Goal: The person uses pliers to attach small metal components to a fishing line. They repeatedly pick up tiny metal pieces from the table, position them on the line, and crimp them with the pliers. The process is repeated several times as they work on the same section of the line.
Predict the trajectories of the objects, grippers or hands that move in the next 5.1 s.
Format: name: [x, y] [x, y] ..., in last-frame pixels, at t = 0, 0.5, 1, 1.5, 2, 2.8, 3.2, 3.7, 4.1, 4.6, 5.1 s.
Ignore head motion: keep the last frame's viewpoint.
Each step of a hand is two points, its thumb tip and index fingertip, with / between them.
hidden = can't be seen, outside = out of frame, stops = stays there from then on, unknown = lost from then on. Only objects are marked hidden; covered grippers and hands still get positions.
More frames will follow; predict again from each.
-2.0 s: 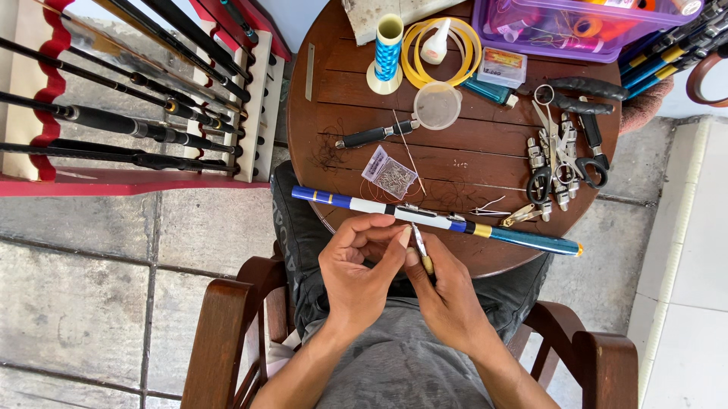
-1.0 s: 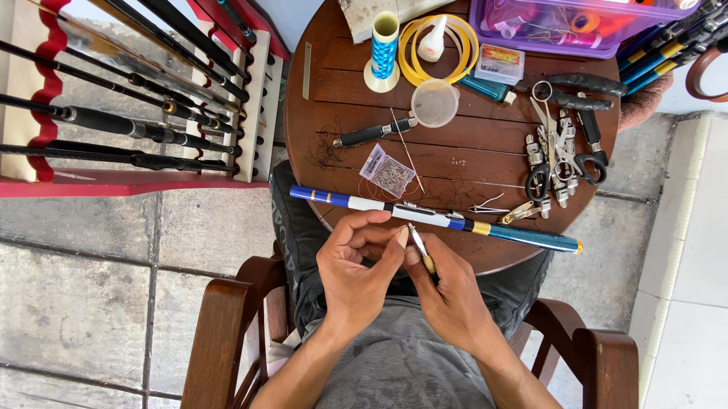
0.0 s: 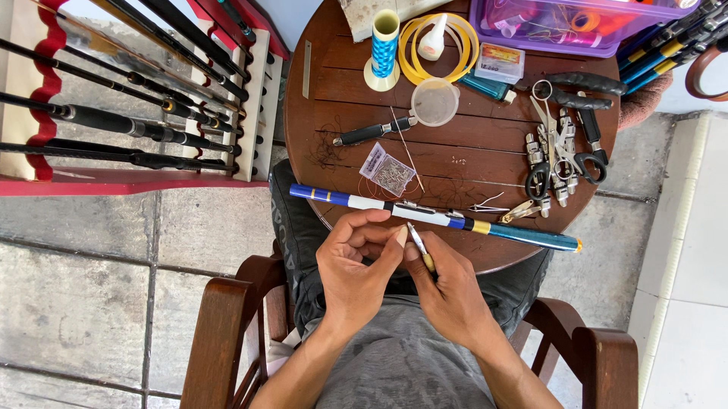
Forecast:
small pliers with yellow and black handles: [423, 251] [433, 255] [439, 257] [435, 256] stops
tiny metal fishing hook: [407, 224] [415, 228] [420, 231] [417, 230] [416, 229] [414, 230] [415, 229] stops
left hand: [403, 232]/[389, 216] [407, 239]/[398, 221] [412, 242]/[399, 221] [411, 239]/[400, 219] [410, 238]/[399, 220] [408, 236]/[403, 217] stops
right hand: [407, 251]/[404, 260] [415, 247]/[424, 269] [422, 248]/[421, 263] [418, 251]/[424, 269] [416, 251]/[421, 267] [420, 244]/[417, 263] [421, 248]/[422, 265] [421, 246]/[414, 261] [419, 246]/[414, 261] [419, 242]/[418, 267] [418, 237]/[419, 260]

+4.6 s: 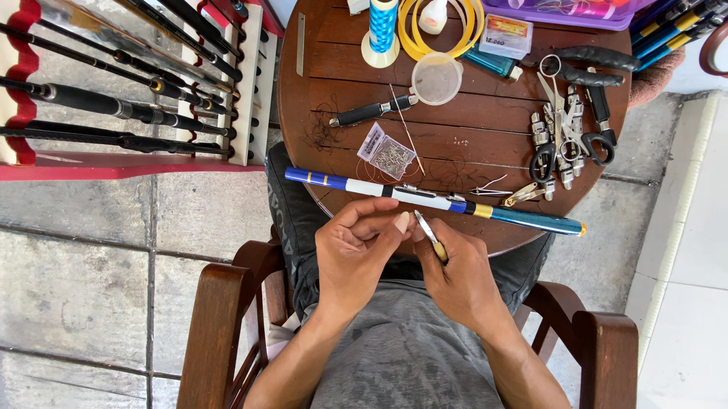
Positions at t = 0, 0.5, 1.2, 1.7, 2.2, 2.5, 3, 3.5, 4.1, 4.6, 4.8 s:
small pliers with yellow and black handles: [436, 242] [436, 239] [406, 196] [404, 189] [405, 189] [406, 189] [406, 189] [413, 188] [415, 187] [414, 189] [423, 191]
tiny metal fishing hook: [412, 212] [413, 210] [403, 169] [397, 158] [397, 157] [399, 157] [399, 157] [398, 157] [398, 153] [396, 149] [406, 155]
left hand: [407, 221]/[400, 203] [413, 218]/[404, 200] [404, 170]/[403, 170] [399, 160]/[397, 162] [399, 160]/[397, 160] [401, 160]/[399, 160] [403, 160]/[399, 161] [398, 157]/[399, 160] [395, 155]/[403, 160] [392, 156]/[399, 154] [405, 160]/[408, 157]
right hand: [419, 229]/[418, 254] [418, 223]/[419, 247] [385, 204]/[402, 220] [375, 203]/[394, 207] [376, 202]/[396, 206] [378, 202]/[397, 206] [379, 201]/[399, 206] [388, 195]/[396, 199] [392, 195]/[402, 202] [395, 192]/[398, 200] [413, 196]/[400, 201]

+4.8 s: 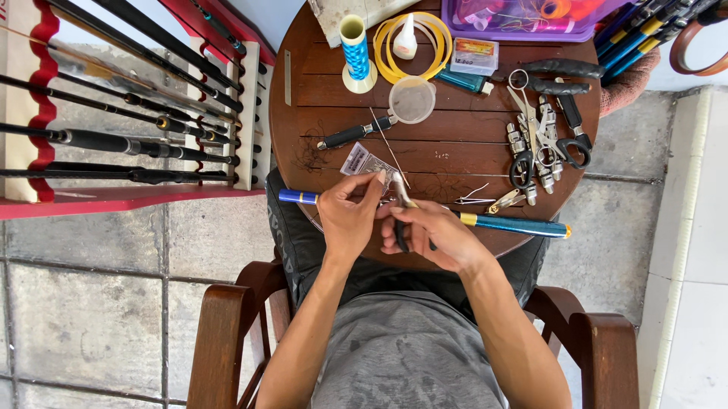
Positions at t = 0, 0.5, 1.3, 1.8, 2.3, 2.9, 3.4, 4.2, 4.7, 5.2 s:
small pliers with yellow and black handles: [402, 204] [488, 225] [489, 223] [489, 223] [483, 222] [477, 226] [471, 228] [472, 227] [450, 222] [417, 189]
left hand: [381, 177]/[384, 174] [425, 169]/[430, 162] [419, 174]/[430, 155] [430, 161]/[430, 154] [412, 196]/[410, 184] [374, 219]/[375, 208] [371, 185]/[370, 162] [375, 181]/[384, 155] [379, 185]/[367, 166] [376, 182]/[363, 170]
right hand: [392, 210]/[382, 216] [477, 227]/[457, 222] [476, 222]/[457, 221] [476, 223]/[458, 222] [471, 223]/[451, 223] [464, 227]/[447, 228] [460, 230]/[442, 230] [461, 227]/[443, 228] [439, 224]/[422, 227] [388, 192]/[388, 178]

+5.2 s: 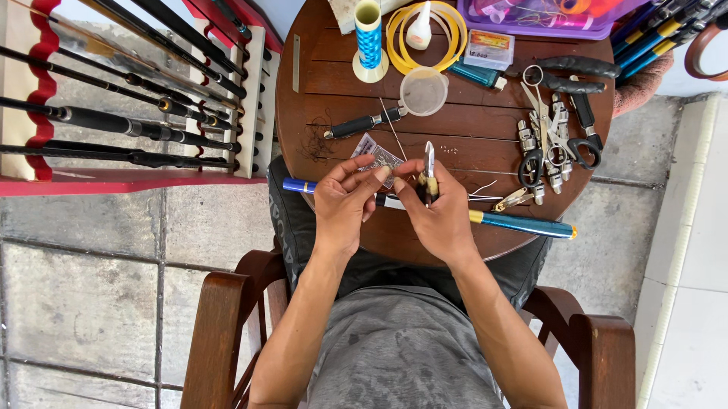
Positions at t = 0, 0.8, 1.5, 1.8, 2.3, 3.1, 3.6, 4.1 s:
small pliers with yellow and black handles: [429, 180] [443, 175] [437, 189] [443, 190] [455, 198] [440, 229] [448, 218] [468, 200]
tiny metal fishing hook: [390, 170] [401, 174] [402, 189] [405, 197] [406, 197] [412, 205] [417, 202] [422, 207]
left hand: [386, 171]/[373, 159] [383, 171]/[379, 155] [396, 198]/[399, 174] [397, 197]/[398, 174] [399, 200]/[396, 174] [406, 210]/[399, 187] [412, 207]/[405, 184] [416, 213]/[415, 187]
right hand: [399, 182]/[399, 168] [401, 178]/[410, 167] [407, 189]/[413, 166] [415, 202]/[420, 164] [424, 208]/[426, 179] [425, 213]/[414, 204] [428, 208]/[429, 182] [429, 212]/[441, 178]

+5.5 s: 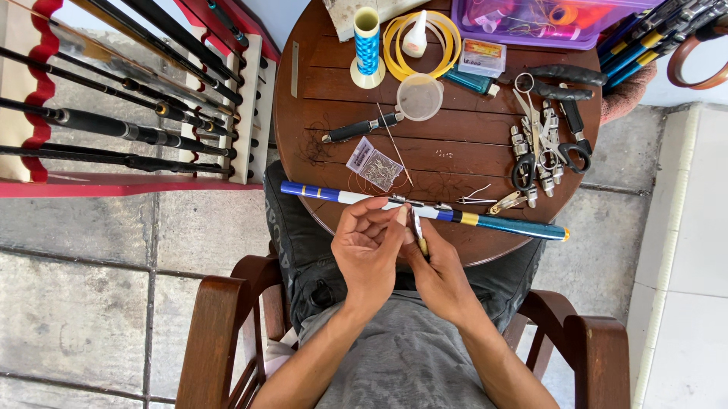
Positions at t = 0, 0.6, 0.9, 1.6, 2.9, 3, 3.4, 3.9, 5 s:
small pliers with yellow and black handles: [420, 236] [420, 236] [421, 237] [422, 237] [423, 239] [423, 237] [396, 206] [392, 201] [391, 198]
tiny metal fishing hook: [407, 207] [406, 208] [407, 208] [407, 208] [404, 211] [405, 207] [392, 175] [385, 169] [385, 169]
left hand: [404, 212]/[386, 200] [407, 215]/[388, 203] [407, 215]/[389, 203] [407, 216]/[389, 204] [401, 219]/[388, 207] [403, 215]/[388, 199] [391, 175]/[392, 180] [390, 171]/[387, 175] [386, 170]/[382, 166]
right hand: [404, 229]/[386, 232] [408, 235]/[394, 234] [410, 237]/[395, 236] [412, 235]/[394, 230] [412, 236]/[411, 247] [409, 230]/[410, 245] [377, 206]/[390, 224] [364, 211]/[382, 215] [369, 203]/[376, 207]

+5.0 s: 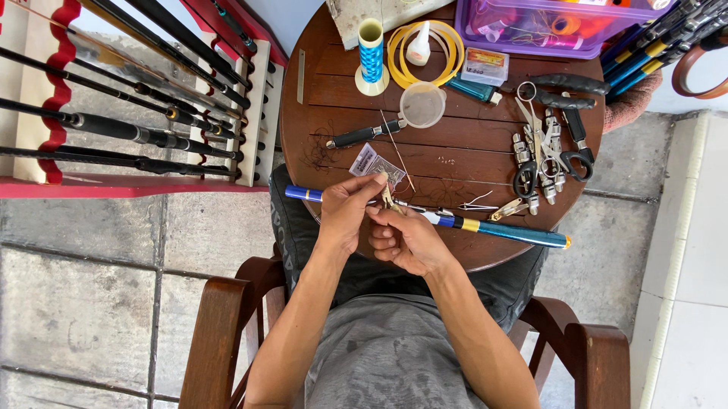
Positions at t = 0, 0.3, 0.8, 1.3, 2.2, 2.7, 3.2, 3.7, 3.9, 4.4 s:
small pliers with yellow and black handles: [391, 206] [391, 206] [396, 208] [399, 207] [521, 246] [517, 244] [514, 245] [503, 242] [498, 242] [495, 242]
left hand: [387, 178]/[384, 174] [387, 178]/[384, 174] [386, 178]/[384, 175] [383, 174]/[386, 174] [427, 175]/[435, 166] [424, 176]/[437, 163] [426, 175]/[439, 163] [390, 185]/[405, 166] [374, 193]/[380, 170] [380, 189]/[388, 168]
right hand: [370, 210]/[377, 214] [368, 211]/[373, 213] [372, 213]/[379, 216] [375, 213]/[383, 222] [497, 244]/[494, 252] [492, 243]/[487, 247] [490, 242]/[486, 246] [479, 240]/[476, 243] [474, 241]/[472, 244] [471, 240]/[469, 243]

